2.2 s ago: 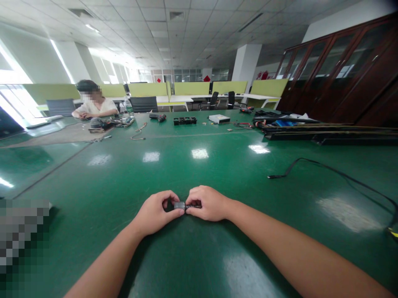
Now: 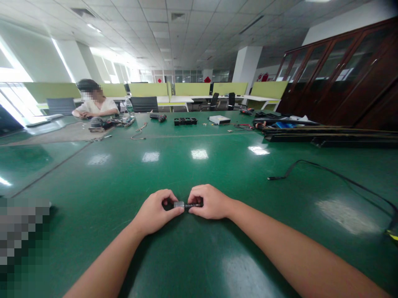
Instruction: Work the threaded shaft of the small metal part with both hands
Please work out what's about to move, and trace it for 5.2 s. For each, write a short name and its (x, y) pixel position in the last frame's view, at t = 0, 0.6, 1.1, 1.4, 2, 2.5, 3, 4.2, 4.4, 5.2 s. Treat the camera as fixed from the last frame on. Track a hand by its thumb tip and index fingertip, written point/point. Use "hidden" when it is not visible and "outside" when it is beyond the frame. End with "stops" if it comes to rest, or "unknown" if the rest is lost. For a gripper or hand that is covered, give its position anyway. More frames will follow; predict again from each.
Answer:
right hand: (191, 212)/(191, 208) (195, 210)/(195, 206) (198, 208)/(198, 206) (203, 205)/(202, 203) (193, 209)/(186, 202) (193, 209)/(182, 199) (191, 210)/(186, 205) (189, 212)/(186, 209) (189, 212)/(187, 209) (191, 212)/(189, 209)

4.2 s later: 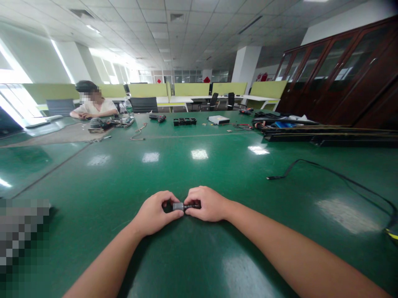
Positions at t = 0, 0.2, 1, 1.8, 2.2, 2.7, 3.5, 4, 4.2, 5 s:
right hand: (188, 213)/(185, 210) (189, 213)/(186, 210) (190, 212)/(189, 210) (193, 211)/(192, 208) (196, 209)/(195, 207) (198, 207)/(196, 206) (196, 207)/(193, 205) (194, 211)/(183, 201) (192, 212)/(184, 203) (190, 210)/(185, 206)

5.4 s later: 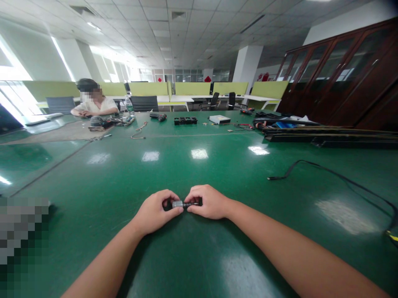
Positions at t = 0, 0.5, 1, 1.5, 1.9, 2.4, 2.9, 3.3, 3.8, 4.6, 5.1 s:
right hand: (189, 210)/(186, 207) (188, 210)/(183, 207) (190, 210)/(186, 208) (191, 209)/(188, 208) (192, 210)/(189, 208) (194, 209)/(193, 207) (197, 207)/(195, 206) (201, 203)/(199, 202) (199, 206)/(197, 204) (191, 207)/(185, 199) (190, 210)/(184, 205)

